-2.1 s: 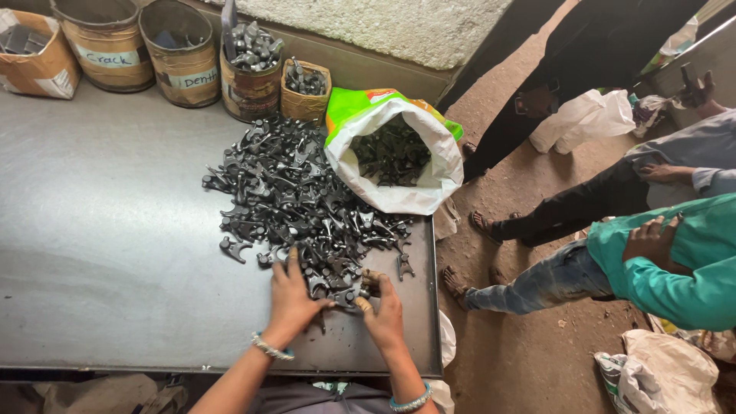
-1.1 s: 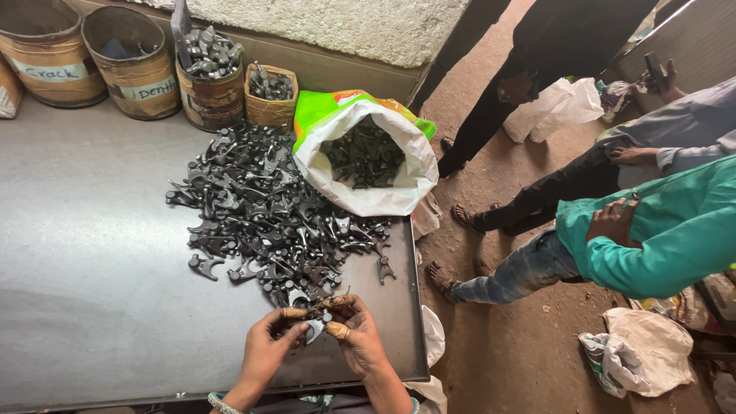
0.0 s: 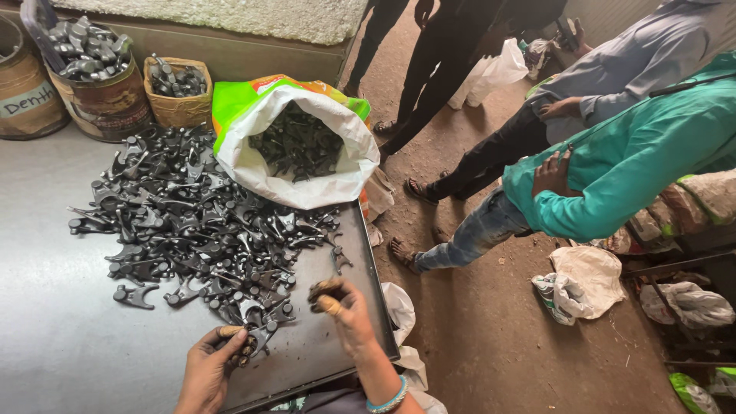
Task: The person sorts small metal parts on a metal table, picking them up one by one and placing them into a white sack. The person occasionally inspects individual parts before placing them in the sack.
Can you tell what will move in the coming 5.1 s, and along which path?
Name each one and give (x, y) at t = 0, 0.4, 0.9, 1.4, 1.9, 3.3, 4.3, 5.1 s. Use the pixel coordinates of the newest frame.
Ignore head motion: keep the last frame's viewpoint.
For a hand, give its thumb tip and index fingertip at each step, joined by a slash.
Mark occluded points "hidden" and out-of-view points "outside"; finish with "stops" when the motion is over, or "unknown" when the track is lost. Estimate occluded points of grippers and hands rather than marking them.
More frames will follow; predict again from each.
small forked metal part: (259, 339) (256, 338) (263, 336) (276, 317) (281, 334) (255, 341) stops
left hand: (244, 330)/(245, 327) (242, 327)/(242, 325) (253, 321)/(259, 323) (263, 314)/(263, 327) (267, 333)/(266, 348) (239, 363)/(224, 346) (231, 364)/(216, 341) (231, 364)/(218, 340)
right hand: (322, 300)/(324, 286) (276, 345)/(280, 306) (281, 339)/(281, 312) (294, 322)/(291, 310) (301, 326)/(299, 327) (290, 349)/(274, 334) (290, 343)/(268, 328) (300, 330)/(287, 314)

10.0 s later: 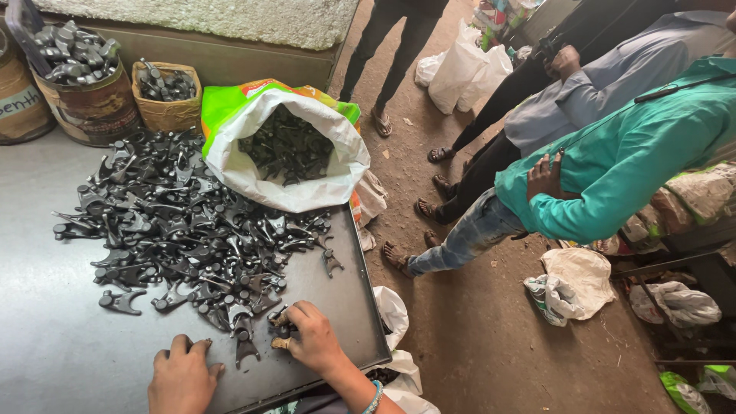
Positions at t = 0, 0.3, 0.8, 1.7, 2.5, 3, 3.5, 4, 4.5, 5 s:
small forked metal part: (244, 346) (244, 346) (244, 346) (262, 341) (264, 337) (272, 335) (272, 310) hidden hidden hidden
small forked metal part: (281, 329) (281, 329) (281, 331) hidden hidden hidden (278, 353) (285, 342) (280, 344) (262, 314)
left hand: (221, 371)/(208, 344) (220, 370)/(208, 344) (222, 371)/(205, 344) (261, 355)/(254, 337) (247, 331)/(249, 329) (251, 339)/(256, 346) (274, 295)/(260, 293) (243, 303)/(233, 279) (246, 356)/(221, 309) (248, 359)/(230, 304)
right hand: (285, 339)/(289, 321) (290, 337)/(288, 319) (287, 340)/(287, 321) (272, 341)/(279, 320) (272, 354)/(280, 315) (290, 338)/(289, 323) (302, 345)/(309, 321) (279, 358)/(290, 326) (289, 336)/(283, 322) (266, 326)/(256, 299)

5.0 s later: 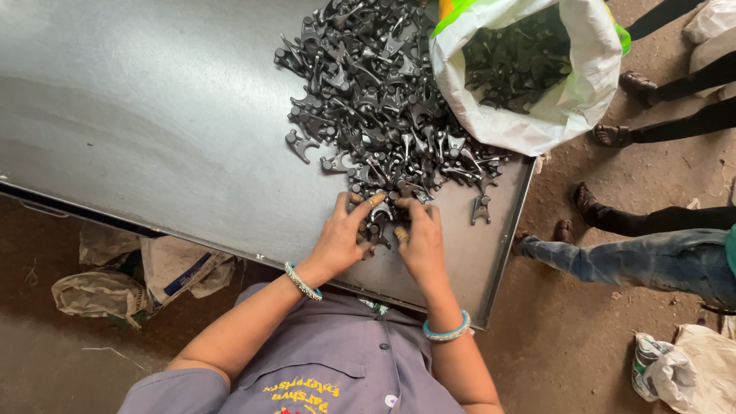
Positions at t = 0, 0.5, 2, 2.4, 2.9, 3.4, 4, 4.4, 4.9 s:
small forked metal part: (400, 219) (412, 253) (419, 256) (417, 251) (421, 236) (404, 239) (396, 245) (449, 264) (485, 393)
small forked metal part: (377, 236) (391, 243) stops
left hand: (370, 247)/(380, 194) (384, 247)/(391, 199) (379, 232)/(378, 191) (387, 238)/(381, 189) (386, 224)/(380, 208) (388, 227)/(387, 232) (388, 229)/(387, 233) (389, 239)/(385, 224) (392, 243)/(401, 216)
right hand: (398, 230)/(402, 202) (406, 264)/(424, 243) (424, 249)/(443, 241) (407, 255)/(421, 236) (426, 248)/(443, 228) (426, 243)/(418, 233) (399, 264)/(410, 244) (448, 275)/(459, 269) (482, 363)/(488, 376)

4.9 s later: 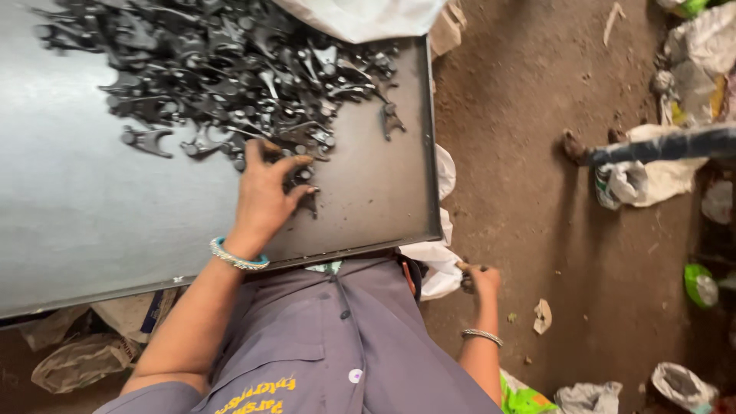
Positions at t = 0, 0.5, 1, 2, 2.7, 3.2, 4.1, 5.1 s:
small forked metal part: (307, 201) (307, 201) (307, 201) (340, 202) (330, 204) hidden hidden hidden
small forked metal part: hidden hidden (291, 168) (317, 179) (319, 176) (322, 182) (363, 182) (345, 185)
left hand: (313, 191)/(306, 159) (306, 194)/(296, 170) (273, 177)/(267, 154) (320, 195)/(315, 182) (326, 194)/(323, 194) (308, 120)/(301, 88) (344, 201)/(325, 169) (330, 190)/(327, 187)
right hand: (455, 254)/(464, 263) (451, 290)/(453, 297) (424, 176)/(437, 168) (368, 198)/(371, 172) (351, 198)/(348, 194) (307, 195)/(328, 166) (379, 180)/(370, 160) (362, 196)/(357, 171)

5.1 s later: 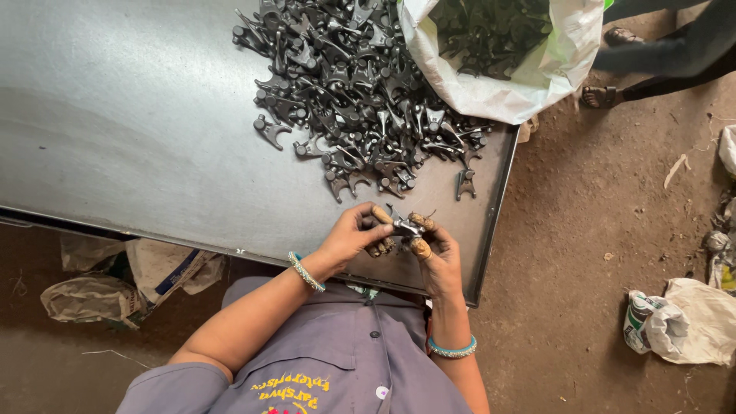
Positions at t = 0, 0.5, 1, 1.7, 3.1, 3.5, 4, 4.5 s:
small forked metal part: (404, 229) (461, 89) hidden hidden hidden hidden hidden hidden
small forked metal part: hidden (392, 219) (412, 223) (413, 233) (416, 217) (408, 208) (401, 213) hidden
left hand: (391, 229)/(388, 225) (420, 148)/(420, 133) (390, 221)/(392, 193) (402, 230)/(395, 225) (384, 187)/(389, 151) (362, 199)/(381, 146) (368, 199)/(372, 144) (375, 151)/(379, 124)
right hand: (417, 244)/(418, 221) (394, 240)/(414, 217) (426, 229)/(427, 220) (429, 227)/(420, 225) (426, 226)/(437, 207) (391, 226)/(408, 200) (379, 204)/(386, 181) (336, 121)/(351, 109)

